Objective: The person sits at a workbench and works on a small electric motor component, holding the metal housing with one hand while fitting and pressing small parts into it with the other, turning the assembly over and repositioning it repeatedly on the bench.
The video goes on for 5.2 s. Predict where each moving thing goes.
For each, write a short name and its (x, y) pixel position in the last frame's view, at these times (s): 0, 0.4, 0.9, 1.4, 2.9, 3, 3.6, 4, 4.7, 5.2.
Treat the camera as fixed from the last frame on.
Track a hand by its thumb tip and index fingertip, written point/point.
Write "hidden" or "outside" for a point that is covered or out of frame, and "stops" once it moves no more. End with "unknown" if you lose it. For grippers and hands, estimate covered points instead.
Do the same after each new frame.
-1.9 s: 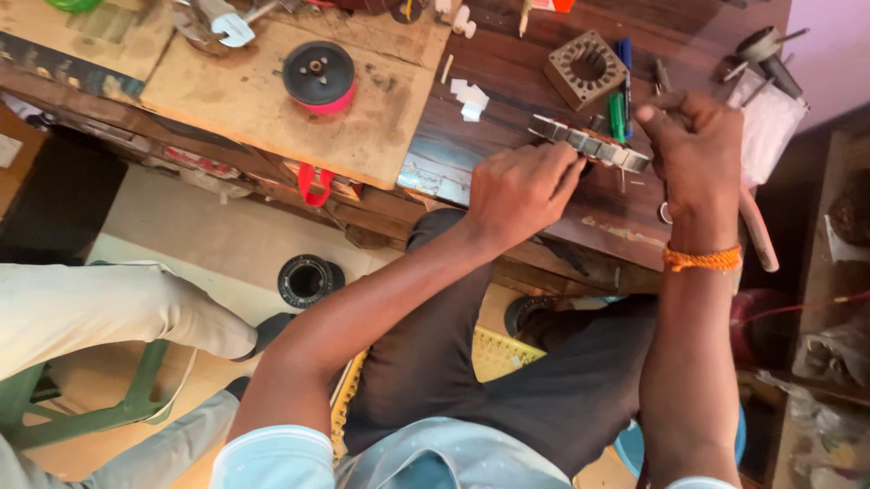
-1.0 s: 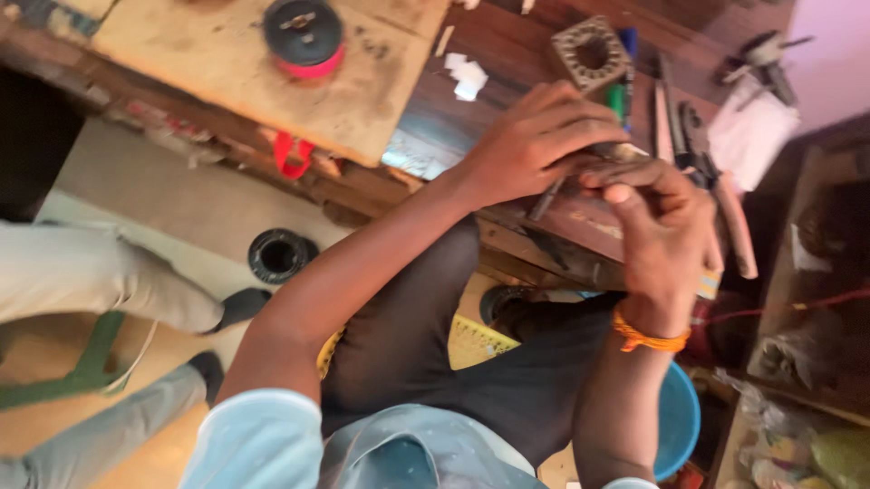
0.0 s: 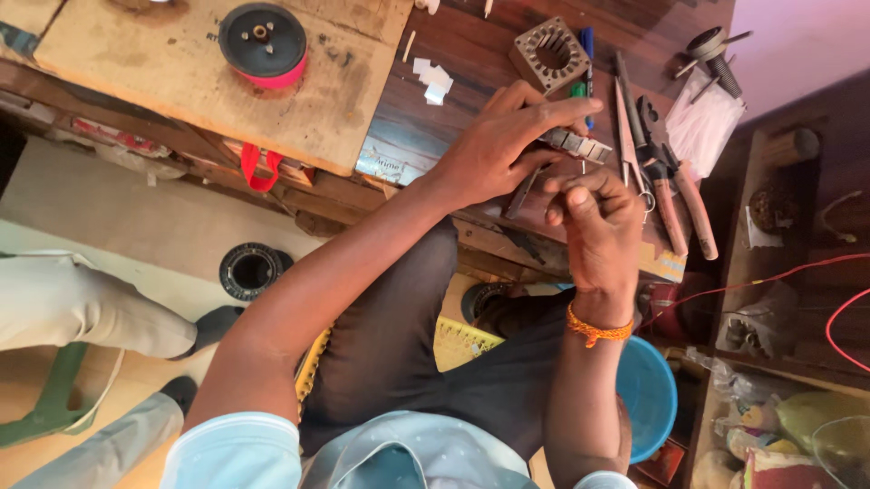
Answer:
slotted metal fan stator with shaft: (565, 141) (567, 141) (574, 130) (574, 132) (547, 137) (559, 145) (557, 145) (558, 143) (542, 132) (544, 141)
left hand: (561, 162)/(592, 101) (551, 165)/(582, 115) (545, 168)/(561, 148) (554, 163)/(571, 149) (546, 159)/(535, 155) (563, 171)/(570, 134) (556, 170)/(600, 128) (536, 176)/(554, 164) (533, 150)/(518, 150) (543, 161)/(563, 78)
right hand: (576, 191)/(568, 193) (558, 185)/(554, 188) (559, 180)/(554, 192) (595, 187)/(589, 212) (591, 113)/(596, 112) (601, 114)/(603, 115) (565, 179)/(573, 171) (561, 216)/(569, 208) (569, 106)/(583, 116) (587, 161)/(594, 163)

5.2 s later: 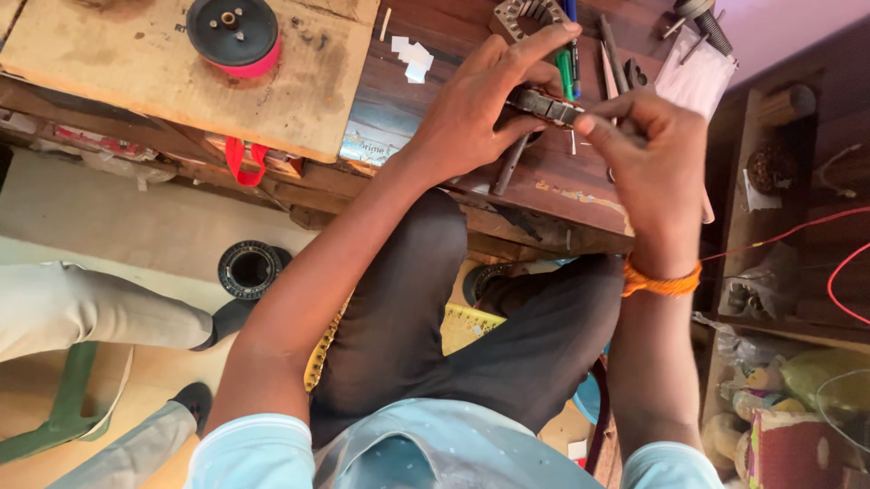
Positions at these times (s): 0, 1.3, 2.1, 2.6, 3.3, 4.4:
left hand: (539, 128)/(556, 38) (531, 115)/(515, 125) (538, 127)/(567, 80) (538, 140)/(526, 129) (537, 130)/(536, 104) (520, 147)/(536, 136)
right hand: (584, 124)/(591, 125) (563, 70)/(570, 69) (557, 142)/(560, 140) (571, 180)/(578, 178) (584, 87)/(589, 84) (557, 188)/(562, 177)

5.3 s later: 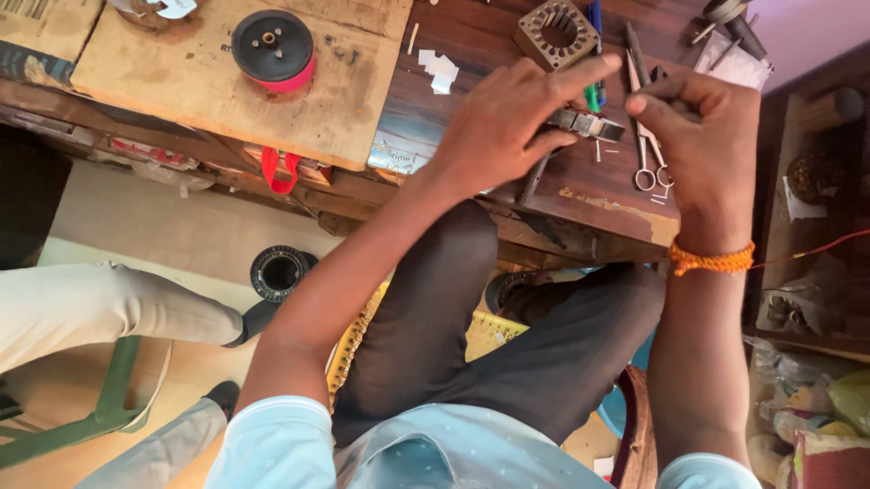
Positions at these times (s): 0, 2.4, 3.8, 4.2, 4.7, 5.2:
left hand: (573, 144)/(613, 59) (551, 134)/(568, 126) (544, 147)/(561, 136) (538, 151)/(559, 143) (554, 150)/(542, 147) (558, 141)/(537, 150)
right hand: (629, 100)/(634, 97) (587, 182)/(581, 176) (578, 185)/(576, 181) (574, 190)/(573, 188) (592, 141)/(597, 131) (585, 98)/(590, 91)

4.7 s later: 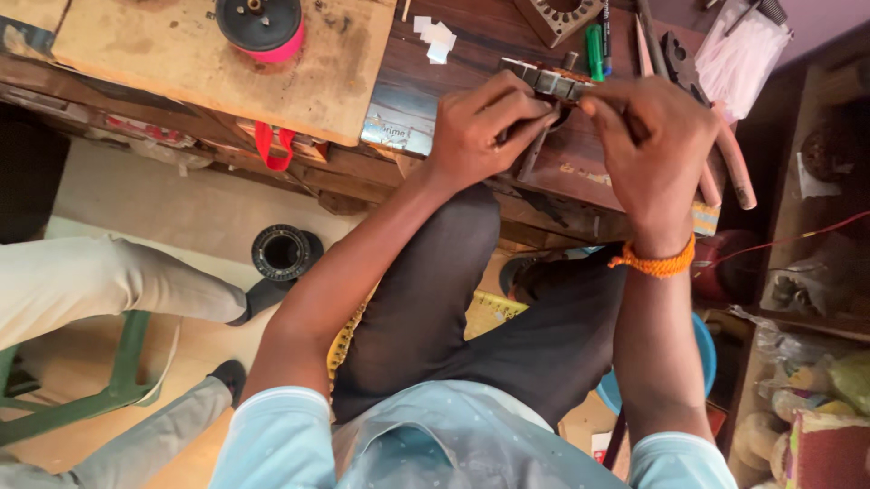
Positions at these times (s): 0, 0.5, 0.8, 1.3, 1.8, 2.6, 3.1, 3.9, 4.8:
slotted metal fan stator with shaft: (555, 84) (560, 85) (569, 86) (563, 90) (568, 88) (565, 83) (577, 91) (588, 91) (568, 82)
left hand: (549, 114)/(537, 111) (554, 104)/(531, 113) (556, 106)/(555, 94) (557, 111)/(586, 30) (545, 129)/(573, 113) (555, 99)/(542, 113) (569, 109)/(612, 31) (565, 102)/(612, 54) (511, 67)/(516, 50)
right hand: (588, 104)/(593, 93) (582, 60)/(588, 51) (593, 47)/(599, 41) (610, 108)/(618, 101) (568, 156)/(574, 146) (580, 48)/(583, 42) (630, 69)/(630, 70) (582, 138)/(574, 129) (593, 149)/(595, 146)

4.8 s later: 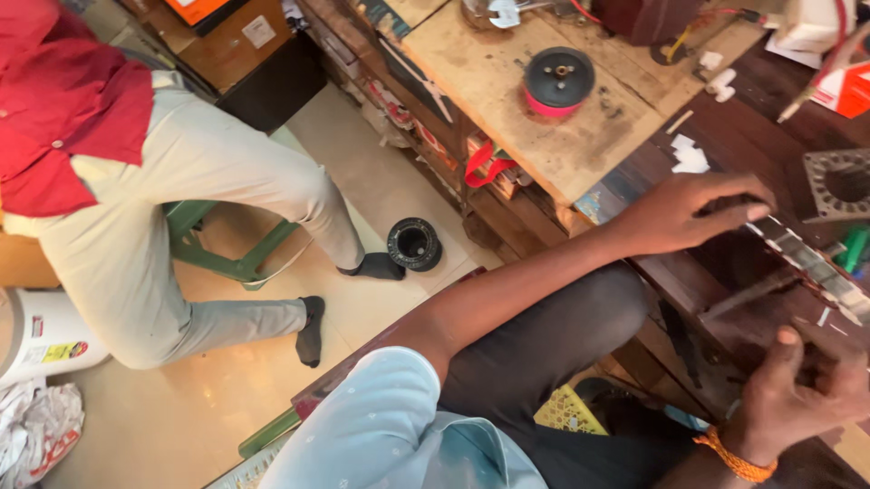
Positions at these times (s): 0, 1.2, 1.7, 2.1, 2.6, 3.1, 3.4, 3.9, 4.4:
slotted metal fan stator with shaft: (807, 264) (764, 224) (790, 246) (778, 234) (772, 232) (763, 221) (784, 254) (781, 257) (773, 256)
left hand: (751, 220)/(763, 207) (736, 203)/(754, 181) (734, 203)/(752, 189) (732, 201)/(751, 185) (731, 198)/(745, 186) (736, 199)/(752, 184) (724, 205)/(736, 193) (722, 205)/(737, 198) (716, 197)/(736, 179)
right hand: (790, 338)/(795, 336) (765, 324)/(765, 304) (764, 331)/(765, 306) (755, 327)/(752, 311) (748, 315)/(744, 302) (751, 303)/(744, 292) (741, 318)/(743, 308) (728, 326)/(729, 314) (716, 323)/(720, 314)

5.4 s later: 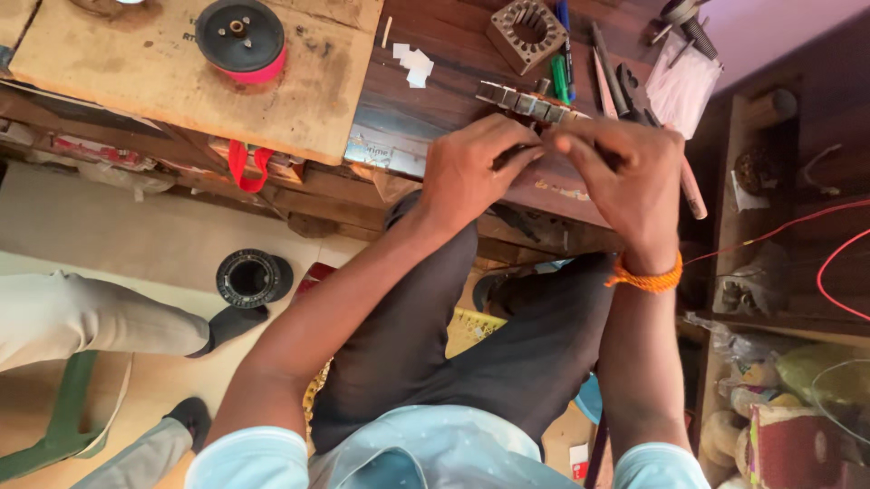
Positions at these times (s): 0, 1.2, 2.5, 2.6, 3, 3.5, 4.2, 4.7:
left hand: (536, 149)/(529, 137) (541, 128)/(587, 55) (520, 120)/(506, 127) (522, 117)/(511, 127) (524, 118)/(507, 128) (541, 129)/(591, 46) (521, 140)/(550, 129) (524, 125)/(505, 125)
right hand: (562, 141)/(564, 128) (607, 79)/(609, 78) (543, 74)/(552, 70) (544, 76)/(550, 72) (549, 75)/(555, 74) (596, 92)/(600, 92) (531, 164)/(539, 162) (568, 122)/(581, 119)

